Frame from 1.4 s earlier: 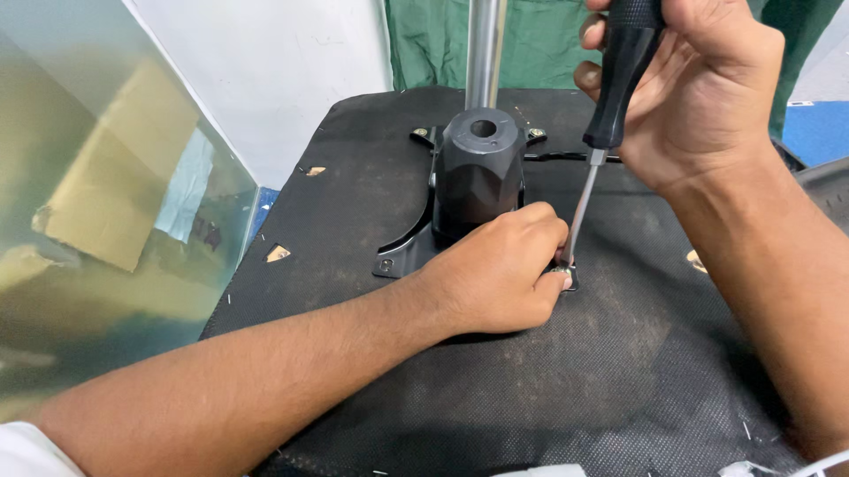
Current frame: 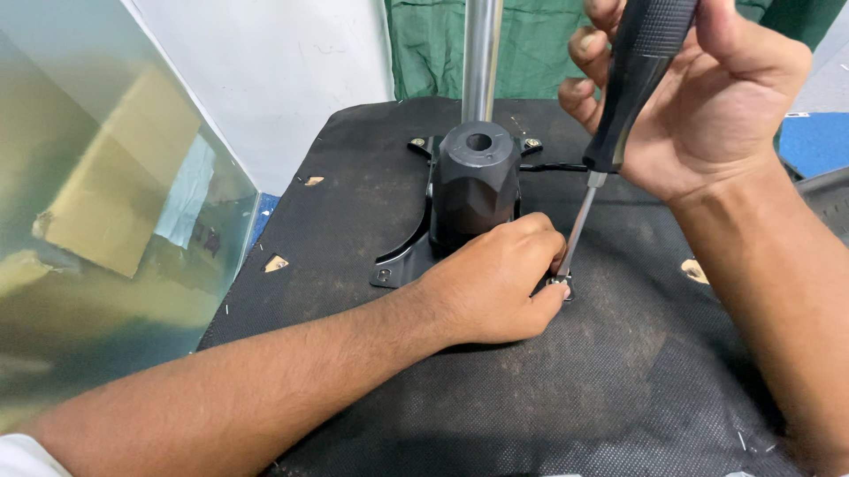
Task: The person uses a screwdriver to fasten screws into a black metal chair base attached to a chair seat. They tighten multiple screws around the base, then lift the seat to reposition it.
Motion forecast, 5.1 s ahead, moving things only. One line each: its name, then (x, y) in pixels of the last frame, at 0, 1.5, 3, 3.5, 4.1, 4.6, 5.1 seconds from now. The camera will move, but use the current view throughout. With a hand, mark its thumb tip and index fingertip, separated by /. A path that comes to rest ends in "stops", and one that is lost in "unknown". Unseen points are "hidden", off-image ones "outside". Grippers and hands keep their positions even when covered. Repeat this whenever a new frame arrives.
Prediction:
right hand: (697, 29)/(661, 28) (709, 14)/(648, 38) outside/(652, 41) outside/(652, 40) outside/(653, 39) outside/(644, 34) outside/(640, 14)

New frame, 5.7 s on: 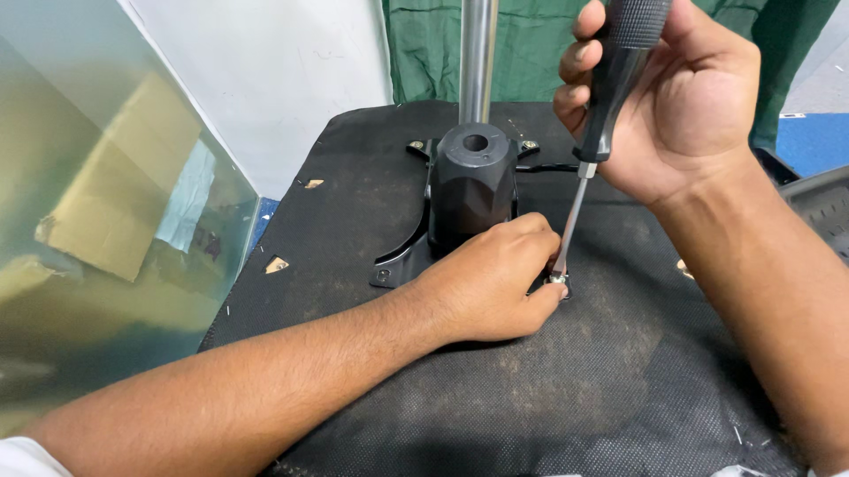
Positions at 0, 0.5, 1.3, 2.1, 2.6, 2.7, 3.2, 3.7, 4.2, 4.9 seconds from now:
large black-handled screwdriver: (600, 127) (603, 128) (603, 125) (605, 127) (612, 129) (606, 126) (603, 126) (605, 125) (606, 127) (619, 132)
right hand: outside/(634, 32) outside/(633, 28) outside/(631, 43) outside/(652, 47) outside/(647, 39) outside/(638, 40) outside/(640, 41) outside/(650, 32) outside/(645, 45) outside/(665, 43)

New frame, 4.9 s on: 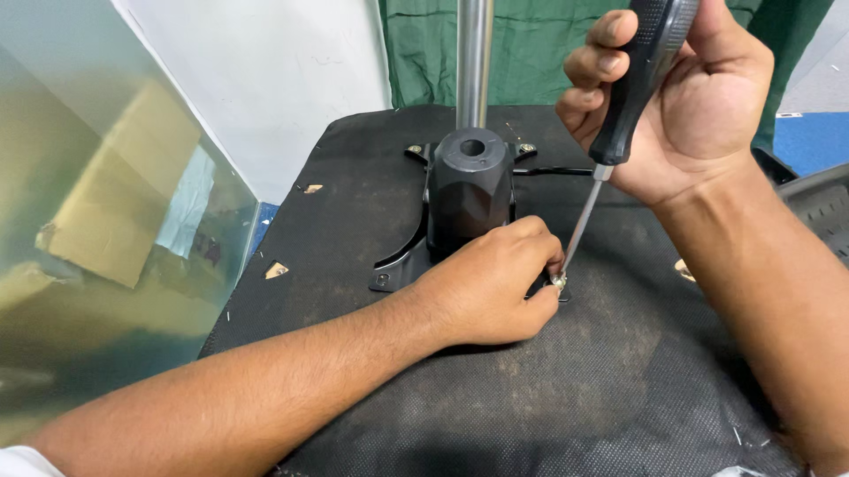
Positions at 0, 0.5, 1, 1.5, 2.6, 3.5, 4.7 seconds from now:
left hand: (552, 292)/(547, 278) (568, 294)/(544, 276) (576, 291)/(546, 280) (568, 290)/(546, 273) (581, 302)/(558, 262) (566, 299)/(550, 271) (556, 283)/(545, 262)
right hand: outside/(660, 44) outside/(656, 46) outside/(663, 47) outside/(658, 12) outside/(655, 31) (697, 3)/(652, 37) (700, 14)/(641, 50)

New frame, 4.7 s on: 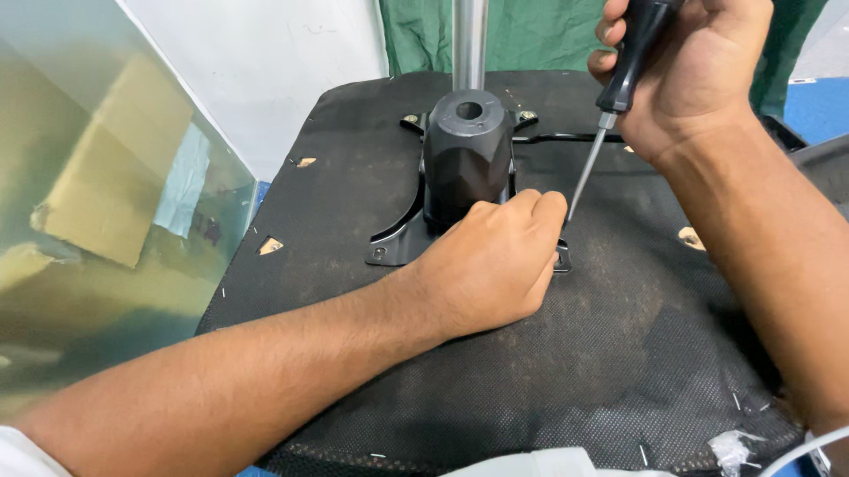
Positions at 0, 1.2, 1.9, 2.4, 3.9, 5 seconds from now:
large black-handled screwdriver: (616, 98) (584, 112) (577, 111) (592, 92) (548, 119) (651, 48)
black chair seat with metal base: (484, 242) (484, 242) (484, 242) (484, 242) (484, 242) (453, 209)
brass screw with washer: hidden (477, 67) (484, 90) (506, 76) hidden hidden
brass screw with washer: (527, 115) hidden hidden hidden hidden (373, 116)
left hand: (556, 254)/(545, 232) (493, 78)/(462, 66) (504, 98)/(463, 111) (502, 101)/(484, 82) (239, 343)/(241, 347) (363, 393)/(313, 312)
right hand: outside/(647, 7) (495, 114)/(487, 48) (496, 111)/(509, 85) (506, 79)/(511, 56) (473, 118)/(485, 97) (570, 65)/(599, 64)

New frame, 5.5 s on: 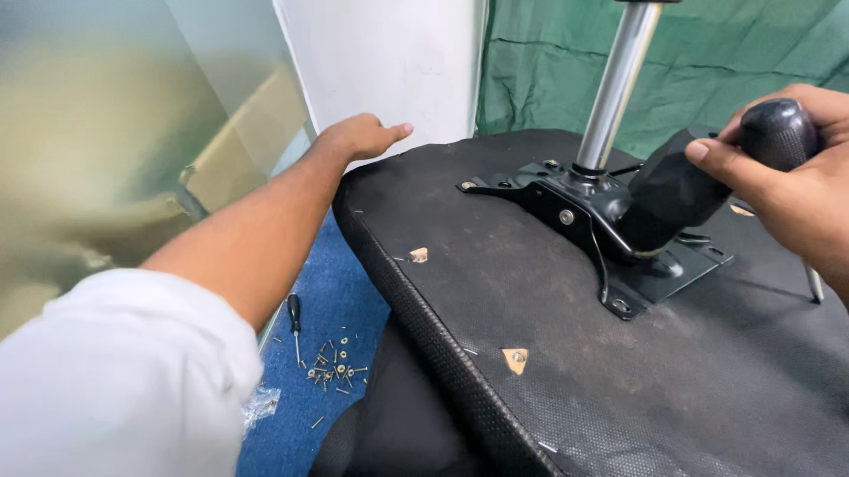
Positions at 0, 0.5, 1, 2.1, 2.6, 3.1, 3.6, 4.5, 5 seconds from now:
large black-handled screwdriver: (791, 179) (815, 187) (798, 152) (725, 137) (687, 140) (721, 125) (717, 107) (574, 134) (562, 131)
black chair seat with metal base: (597, 252) (600, 256) (608, 247) (614, 256) (610, 242) (606, 251) stops
brass screw with washer: (550, 163) (510, 164) (476, 192) (515, 240) (530, 264) hidden hidden (533, 276) (534, 277)
left hand: (415, 136)/(380, 138) (374, 215)/(341, 229) (440, 365)/(372, 270) (416, 218)/(386, 198) (455, 299)/(444, 241) (536, 291)/(536, 272) (533, 291)/(529, 273) (522, 276)/(532, 254) (528, 276)/(530, 258)
right hand: (695, 146)/(725, 143) (739, 153)/(757, 152) (725, 121)/(747, 102) (655, 97)/(672, 75) (625, 99)/(635, 72) (670, 99)/(739, 40) (662, 49)/(695, 48) outside/(579, 48) outside/(556, 79)

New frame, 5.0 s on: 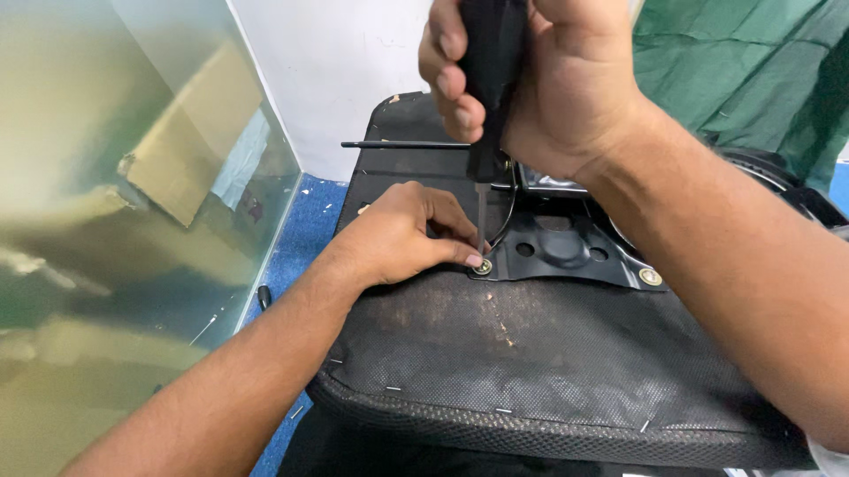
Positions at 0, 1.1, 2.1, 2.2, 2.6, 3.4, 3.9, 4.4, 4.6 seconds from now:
large black-handled screwdriver: (488, 126) (518, 129) (481, 124) (481, 125) (501, 135) (507, 122) (482, 125) (484, 131) (483, 139)
left hand: (475, 267)/(479, 247) (478, 278)/(479, 260) stops
right hand: outside/(481, 67) outside/(524, 129) outside/(459, 86) outside/(450, 61) (518, 14)/(501, 152) outside/(508, 31) outside/(478, 44) outside/(458, 48) outside/(466, 76)

